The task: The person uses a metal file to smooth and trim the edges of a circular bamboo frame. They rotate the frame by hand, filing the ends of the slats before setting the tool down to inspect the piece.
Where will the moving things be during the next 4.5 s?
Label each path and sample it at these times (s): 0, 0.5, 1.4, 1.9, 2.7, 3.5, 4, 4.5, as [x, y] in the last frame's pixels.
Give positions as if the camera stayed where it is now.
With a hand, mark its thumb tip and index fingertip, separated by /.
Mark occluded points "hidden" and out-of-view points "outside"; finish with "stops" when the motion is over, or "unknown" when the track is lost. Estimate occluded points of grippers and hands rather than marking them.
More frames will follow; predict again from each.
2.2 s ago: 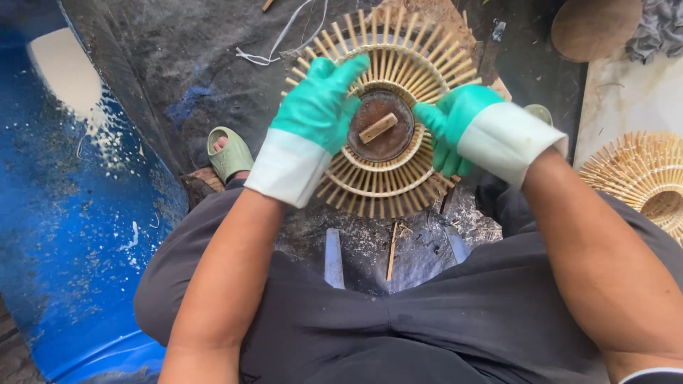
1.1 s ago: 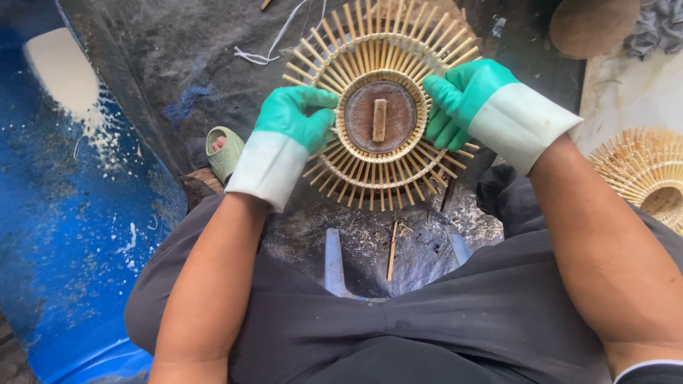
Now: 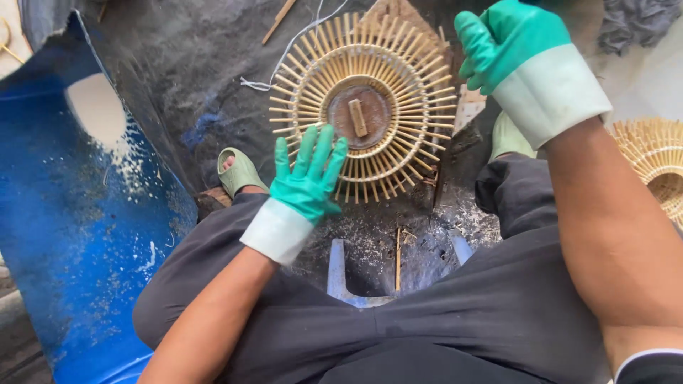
circular bamboo frame: [362, 109] [374, 60] [362, 98] [358, 92] [345, 115] [372, 103] [370, 109] [380, 96]
long metal file: [441, 165] [441, 165] [441, 165] [441, 165] [441, 165] hidden hidden [460, 114]
round wooden turntable mold with handle block: [359, 117] [359, 117] [359, 117] [382, 105] [353, 117] hidden hidden hidden
left hand: [340, 198]/[342, 141] [287, 136]/[307, 110] [296, 116]/[273, 88] [371, 117]/[380, 70] [344, 134]/[351, 100] [274, 102]/[280, 94] [323, 111]/[289, 71] [392, 136]/[374, 76]
right hand: [456, 27]/[469, 58] [525, 28]/[537, 6] [416, 74]/[435, 78] [420, 77]/[454, 75] [480, 39]/[497, 34] [448, 78]/[450, 101] [480, 66]/[485, 87] [462, 103]/[470, 103]

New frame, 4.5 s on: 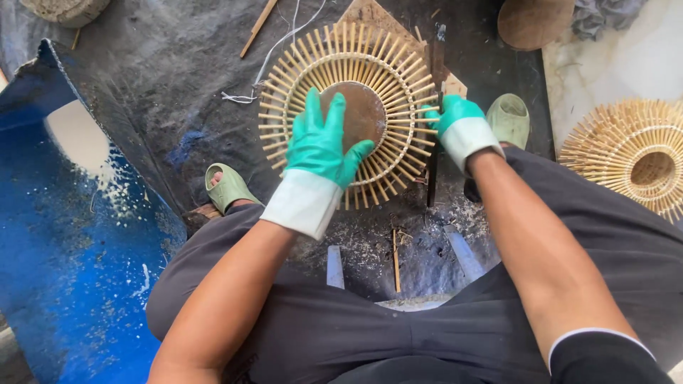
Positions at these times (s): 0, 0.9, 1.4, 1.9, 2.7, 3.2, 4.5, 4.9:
circular bamboo frame: [348, 115] [345, 119] [344, 127] [348, 120] [338, 131] [328, 123] [320, 127] [329, 122]
long metal file: [434, 123] [456, 250] [454, 257] [453, 245] [448, 245] [444, 246] [439, 236] [485, 222]
left hand: [365, 151]/[339, 97] [360, 159]/[352, 97] [358, 163]/[355, 100] [347, 166]/[364, 109] [354, 172]/[354, 109] [344, 166]/[358, 114] [339, 164]/[352, 109] [341, 155]/[343, 98]
right hand: [434, 112]/[442, 111] [462, 206]/[448, 185] [451, 212]/[433, 194] [456, 213]/[439, 191] [445, 207]/[431, 186] [444, 206]/[430, 185] [435, 198]/[423, 178] [486, 190]/[477, 161]

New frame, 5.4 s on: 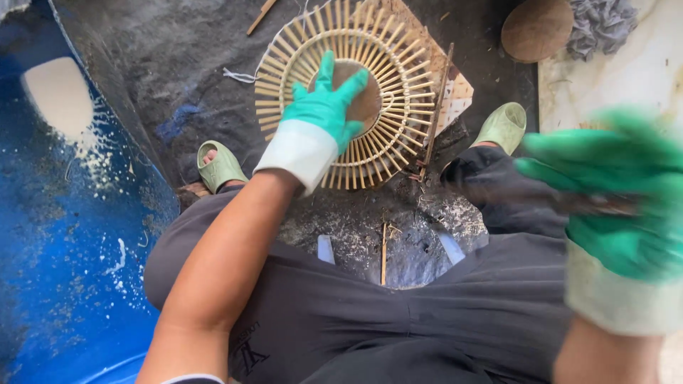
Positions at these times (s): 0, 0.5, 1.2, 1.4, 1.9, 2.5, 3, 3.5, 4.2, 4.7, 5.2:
circular bamboo frame: [345, 94] [338, 103] [344, 92] [346, 97] [341, 96] [360, 115] [352, 117] [346, 114] [343, 109] [344, 110] [338, 105]
long metal file: [576, 201] [521, 190] [553, 177] [504, 237] [461, 228] [586, 195] [574, 179] [569, 174] [520, 192] [544, 172] [446, 247]
left hand: [358, 137]/[363, 74] [339, 138]/[362, 71] [357, 129]/[371, 76] [360, 131]/[365, 69] [351, 131]/[369, 80] [262, 106]/[269, 114] [243, 96]/[262, 106] [276, 98]/[255, 76] [354, 152]/[344, 91] [343, 151]/[353, 97] [354, 146]/[342, 80]
right hand: [548, 156]/[539, 121] [450, 158]/[433, 138] [502, 156]/[482, 140] [499, 168]/[499, 132] [453, 179]/[428, 167] outside/[641, 129] [660, 135]/[614, 122] [653, 153]/[616, 136] [453, 160]/[435, 152] [493, 148]/[470, 160] [439, 202]/[416, 186]

